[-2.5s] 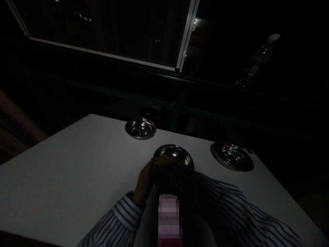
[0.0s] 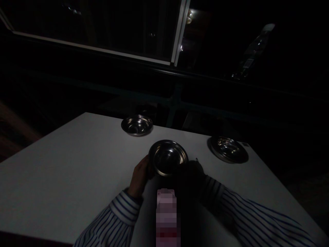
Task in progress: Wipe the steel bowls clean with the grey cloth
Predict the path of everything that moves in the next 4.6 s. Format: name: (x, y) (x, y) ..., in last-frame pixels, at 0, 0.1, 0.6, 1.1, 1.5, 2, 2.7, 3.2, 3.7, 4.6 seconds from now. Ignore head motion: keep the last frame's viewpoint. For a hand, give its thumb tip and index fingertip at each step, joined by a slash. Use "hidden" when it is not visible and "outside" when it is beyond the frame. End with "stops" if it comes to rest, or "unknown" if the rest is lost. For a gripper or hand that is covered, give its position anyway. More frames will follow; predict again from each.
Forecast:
steel bowl: (168, 158) (168, 158) (167, 160) (166, 156) (169, 154) (175, 150) stops
grey cloth: (189, 172) (191, 171) (195, 167) (199, 169) (200, 167) (193, 157) (199, 146) (218, 142) (205, 146) (198, 142)
left hand: (150, 158)/(154, 154) (149, 158)/(153, 154) (150, 160)/(149, 154) (148, 159)/(147, 152) (151, 154)/(148, 150) (185, 157)/(179, 147) (192, 134)/(186, 139) (202, 153)/(200, 136) (201, 140)/(200, 140) (201, 142)/(194, 137)
right hand: (175, 174)/(173, 169) (180, 173)/(177, 168) (196, 159)/(191, 154) (202, 161)/(198, 157) (205, 162)/(200, 156) (198, 154)/(193, 148) (213, 142)/(207, 137) (224, 137)/(218, 133) (222, 138)/(219, 129) (195, 154)/(191, 149)

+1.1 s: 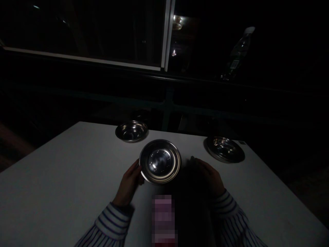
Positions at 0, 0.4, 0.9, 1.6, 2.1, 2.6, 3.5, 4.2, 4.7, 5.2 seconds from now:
steel bowl: (160, 162) (163, 160) (168, 156) stops
grey cloth: (195, 173) (196, 170) (187, 161) (192, 149) (211, 144) (198, 149) (191, 145) (195, 150) (198, 147) (198, 150)
left hand: (143, 166)/(142, 158) (146, 160)/(144, 156) (179, 162)/(174, 151) (184, 137)/(180, 142) (196, 156)/(193, 139) (194, 143)/(193, 142) (194, 145)/(187, 140) (176, 134)/(169, 132) (173, 135)/(171, 135) (175, 137)/(172, 137)
right hand: (198, 164)/(194, 160) (201, 164)/(196, 159) (192, 157)/(187, 151) (206, 143)/(200, 139) (216, 138)/(211, 134) (214, 139)/(212, 130) (189, 157)/(185, 153) (224, 141)/(221, 133) (235, 142)/(230, 142) (231, 138)/(228, 139)

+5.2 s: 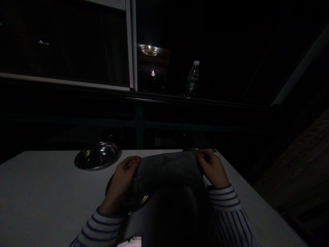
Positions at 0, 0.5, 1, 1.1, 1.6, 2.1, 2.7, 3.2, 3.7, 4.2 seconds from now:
steel bowl: (131, 189) (131, 189) (131, 189) (131, 189) (131, 189) (131, 189) (131, 189) (130, 190) (133, 186) (136, 180)
grey cloth: (168, 171) (157, 168) (156, 177) (157, 179) (159, 187) (155, 183) (157, 189) (167, 180) (168, 177) (156, 169)
left hand: (142, 159)/(141, 159) (155, 163)/(155, 162) (151, 165)/(152, 159) (151, 164)/(152, 159) (156, 172)/(159, 170) (153, 165)/(156, 165) (143, 171)/(145, 167) (143, 209)/(148, 202) (133, 175)/(137, 177) (137, 163)/(142, 165)
right hand: (196, 153)/(195, 154) (161, 171)/(156, 164) (171, 166)/(173, 149) (171, 165)/(172, 151) (165, 175)/(160, 164) (162, 179)/(157, 173) (163, 177)/(159, 177) (168, 168)/(164, 166) (172, 165)/(168, 163) (147, 181)/(147, 167)

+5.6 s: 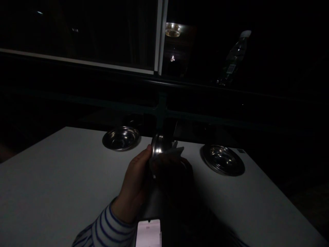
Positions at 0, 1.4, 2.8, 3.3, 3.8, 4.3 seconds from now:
grey cloth: (171, 155) (176, 154) (173, 157) (175, 156) (179, 155) (179, 156)
right hand: (159, 175)/(153, 164) (160, 177)/(158, 162) (159, 180)/(156, 166) (163, 177)/(162, 161) (179, 164)/(176, 152) (164, 178)/(163, 162)

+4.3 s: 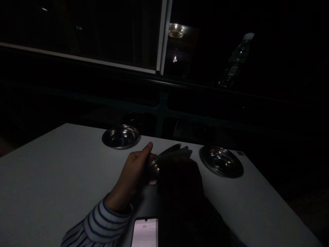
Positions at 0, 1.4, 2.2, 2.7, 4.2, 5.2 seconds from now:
right hand: (162, 178)/(162, 162) (172, 168)/(170, 155) (156, 186)/(151, 174) (162, 176)/(161, 161) (157, 180)/(154, 170) (166, 172)/(166, 160)

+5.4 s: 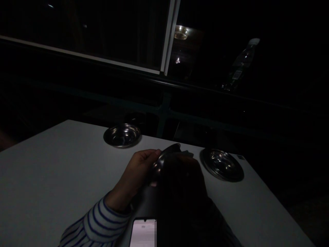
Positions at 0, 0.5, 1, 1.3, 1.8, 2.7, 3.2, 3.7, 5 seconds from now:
grey cloth: (182, 156) (178, 157) (177, 159) (176, 160) (179, 158) (180, 157) (182, 157) (180, 157) (187, 157)
left hand: (164, 152)/(165, 162) (164, 151)/(164, 165) (157, 144)/(168, 163) (157, 143)/(167, 163) (163, 150)/(161, 165) (160, 149)/(160, 158) (159, 147)/(159, 156) (163, 148)/(161, 164) (160, 146)/(160, 168)
right hand: (167, 171)/(167, 163) (163, 173)/(163, 170) (161, 181)/(161, 166) (160, 182)/(158, 168) (163, 179)/(162, 167) (160, 180)/(161, 166) (166, 175)/(166, 161) (168, 172)/(170, 155) (169, 175)/(171, 158)

